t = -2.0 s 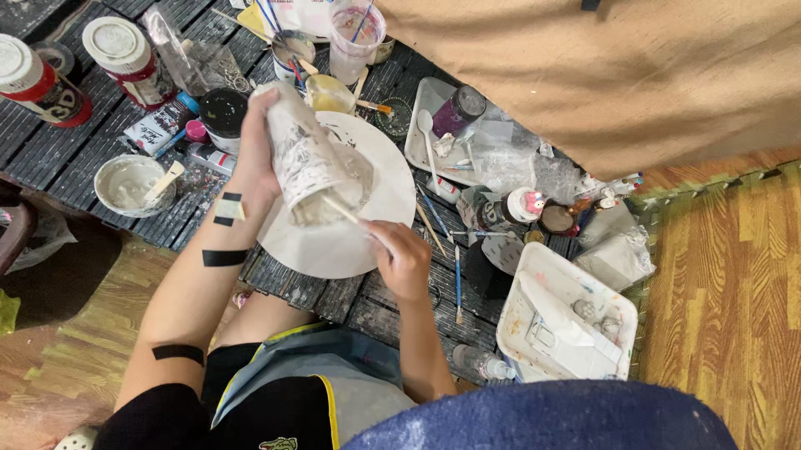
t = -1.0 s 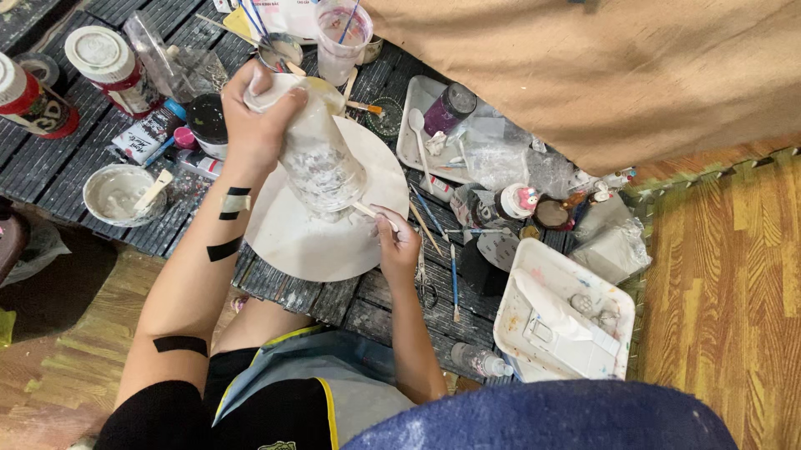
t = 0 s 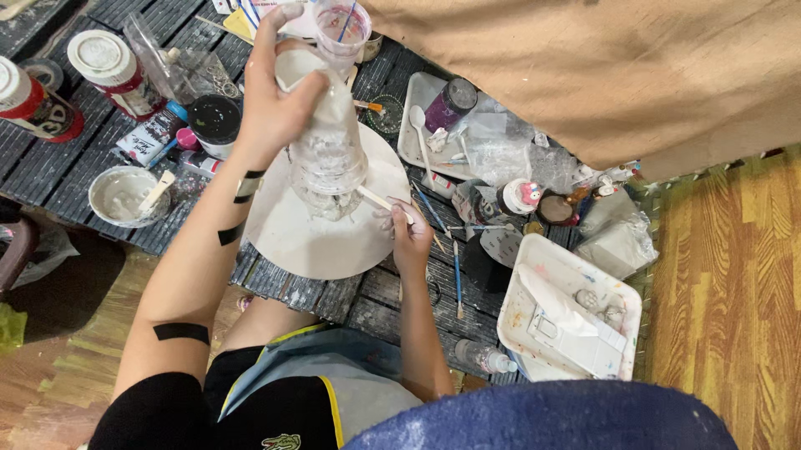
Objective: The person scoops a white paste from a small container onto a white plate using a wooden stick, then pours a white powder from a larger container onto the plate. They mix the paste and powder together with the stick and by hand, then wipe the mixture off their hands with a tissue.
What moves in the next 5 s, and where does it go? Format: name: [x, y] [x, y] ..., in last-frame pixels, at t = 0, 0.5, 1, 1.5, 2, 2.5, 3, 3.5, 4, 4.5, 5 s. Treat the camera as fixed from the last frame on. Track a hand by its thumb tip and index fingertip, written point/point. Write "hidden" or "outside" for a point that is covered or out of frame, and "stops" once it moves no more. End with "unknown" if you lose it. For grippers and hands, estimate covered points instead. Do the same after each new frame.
paste-coated plastic cup: [322, 131] [323, 134] [306, 116] [323, 147] [330, 126] [349, 135] [352, 147] [349, 157] [348, 149] [353, 149] [352, 164]
flat wooden mixing stick: [379, 201] [381, 201] [378, 188] [395, 207] stops
left hand: [319, 77]/[296, 16] [318, 80]/[300, 17] [266, 39]/[283, 23] [310, 72]/[322, 35] [357, 147]/[329, 83] [367, 152]/[342, 123] [386, 143]/[362, 96] [388, 151]/[372, 98] [379, 143]/[365, 92] [370, 134]/[364, 92] [357, 139]/[366, 97]
right hand: [395, 207]/[388, 198] [399, 206]/[390, 199] [392, 208]/[392, 199] [374, 184]/[383, 132] [314, 171]/[356, 105] [317, 163]/[364, 119] [342, 150]/[370, 108] [356, 159]/[355, 134] [359, 137]/[364, 111] [364, 129]/[366, 109] [374, 128]/[374, 101]

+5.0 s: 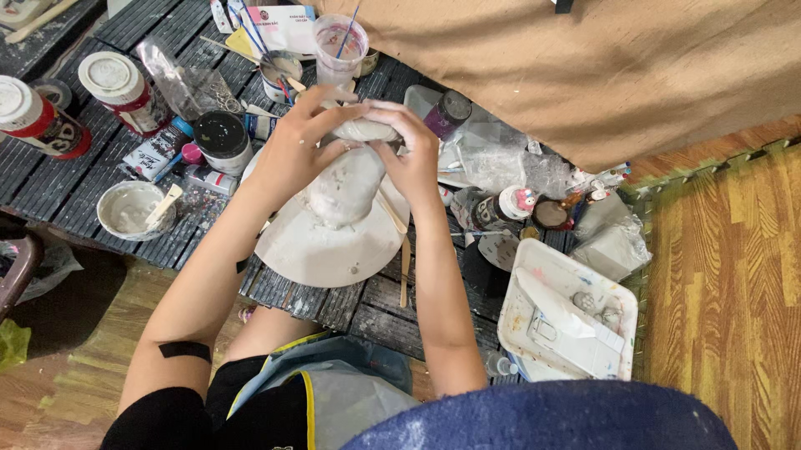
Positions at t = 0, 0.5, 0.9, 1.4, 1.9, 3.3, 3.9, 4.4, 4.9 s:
paste-coated plastic cup: [350, 172] [355, 176] [358, 173] [352, 167] [355, 162] [355, 160] stops
left hand: [355, 149]/[362, 108] [348, 144]/[353, 125] [350, 146]/[352, 132] [354, 144]/[352, 120] [343, 147]/[341, 128] [350, 142]/[342, 128] [349, 143]/[337, 128] stops
right hand: [371, 138]/[370, 112] [377, 136]/[373, 123] [374, 136]/[375, 129] [378, 143]/[375, 118] [379, 141]/[379, 131] [355, 154]/[361, 135] [350, 167]/[356, 142] [358, 166]/[361, 152] [377, 152]/[374, 142]

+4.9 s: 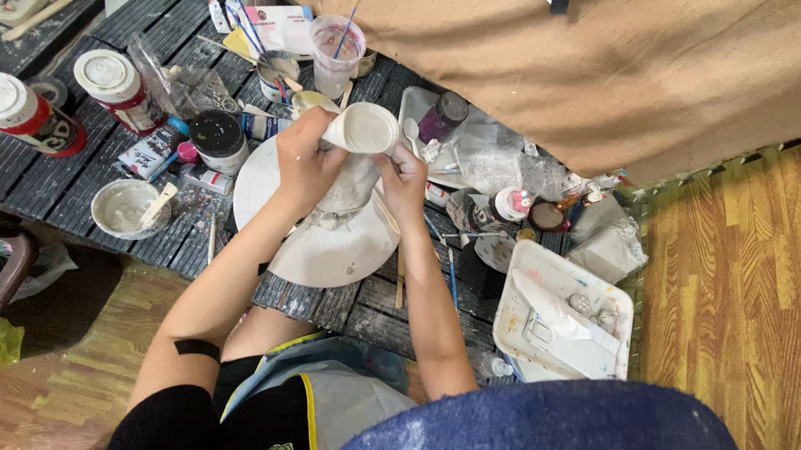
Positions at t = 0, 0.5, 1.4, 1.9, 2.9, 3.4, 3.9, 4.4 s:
paste-coated plastic cup: [355, 157] [354, 158] [345, 146] [328, 148] [293, 130] [296, 134] [292, 142] [286, 138]
flat wooden mixing stick: [387, 215] [387, 215] [387, 215] [387, 215] [407, 218] [327, 207] [338, 203] [357, 189]
left hand: [349, 139]/[340, 125] [347, 139]/[338, 125] [346, 129]/[333, 106] [312, 129]/[351, 117] [248, 78]/[295, 76] [242, 89]/[293, 88] [235, 105]/[271, 99] [232, 109]/[256, 99]
right hand: [375, 155]/[373, 144] [358, 174]/[360, 161] [354, 168]/[357, 157] [347, 164]/[344, 160] [410, 227]/[418, 225] [340, 223]/[344, 216] [341, 211]/[344, 206] [368, 212]/[372, 210]

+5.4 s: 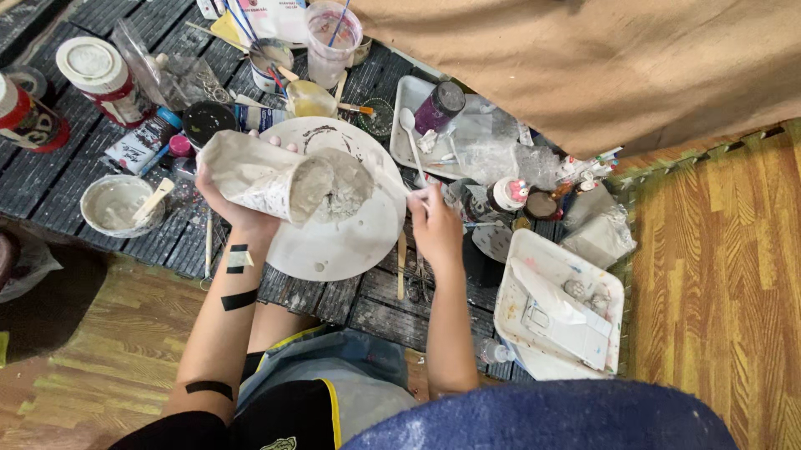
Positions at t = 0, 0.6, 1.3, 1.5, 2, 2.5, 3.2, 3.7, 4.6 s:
paste-coated plastic cup: [267, 177] [267, 180] [284, 184] [282, 187] [294, 175] [302, 138] [273, 145] [279, 158] [291, 173]
flat wooden mixing stick: [400, 188] [380, 206] hidden hidden hidden hidden [367, 206] [373, 201] [329, 202]
left hand: [199, 168]/[247, 135] [202, 154]/[242, 135] [244, 149]/[250, 126] [246, 141]/[250, 128] [263, 117]/[259, 110] [289, 70]/[283, 66] [203, 88]/[248, 94] [207, 98]/[248, 109] [248, 122]/[257, 122]
right hand: [414, 201]/[420, 201] [395, 218]/[396, 221] [338, 209]/[333, 202] [340, 209]/[331, 203] [342, 196]/[337, 187] [351, 173]/[348, 162] [379, 233]/[388, 215] [400, 224]/[399, 212] [354, 218]/[342, 200]

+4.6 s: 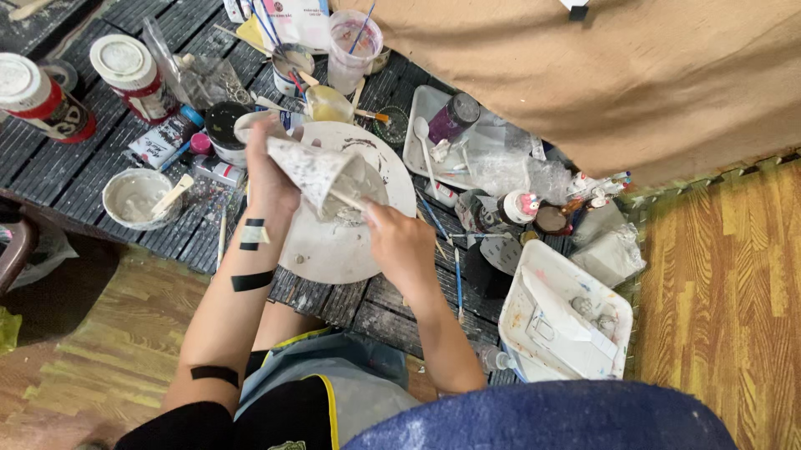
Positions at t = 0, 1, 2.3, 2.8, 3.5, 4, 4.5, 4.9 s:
paste-coated plastic cup: [310, 170] [327, 152] [283, 187] [270, 208] [269, 204] [295, 201] [308, 199] [325, 199]
flat wooden mixing stick: [349, 200] [380, 174] [391, 205] [365, 221] [372, 238] hidden hidden hidden
left hand: [274, 119]/[281, 119] [268, 133]/[298, 137] [220, 147]/[253, 143] [203, 162]/[251, 157] [201, 165]/[253, 160] [247, 192]/[239, 152] [287, 216]/[232, 166] [292, 202]/[258, 166]
right hand: [371, 217]/[361, 200] [396, 187]/[398, 176] [416, 228]/[414, 215] [396, 252]/[381, 226] [394, 272]/[384, 247] [349, 222]/[348, 222] [372, 206]/[364, 211] [383, 208]/[382, 206]

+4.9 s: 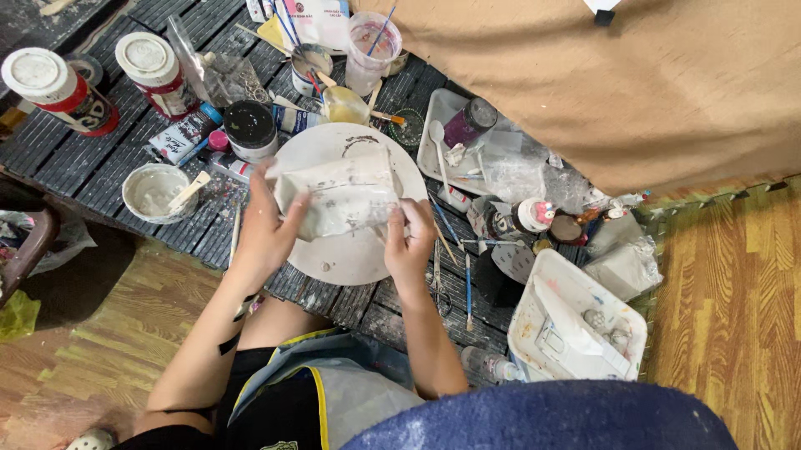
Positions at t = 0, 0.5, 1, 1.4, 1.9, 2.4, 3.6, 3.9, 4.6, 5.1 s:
paste-coated plastic cup: [338, 196] [359, 196] [352, 192] [336, 222] [315, 230] [338, 236] [321, 230] [339, 198] [332, 210] [338, 215]
left hand: [305, 198]/[274, 161] [315, 219]/[302, 186] [350, 243]/[305, 170] [328, 232]/[300, 179] [315, 228]/[289, 181] [315, 226]/[300, 181] [314, 212]/[294, 168] [319, 220]/[280, 166] [299, 232]/[296, 175] [302, 246]/[307, 174]
right hand: [394, 208]/[393, 205] [424, 198]/[413, 203] [372, 219]/[373, 221] [332, 261]/[334, 257] [355, 258]/[366, 239] [365, 225]/[385, 226] [349, 214]/[364, 217] [314, 262]/[345, 225] [355, 223]/[354, 215] [377, 246]/[371, 230]

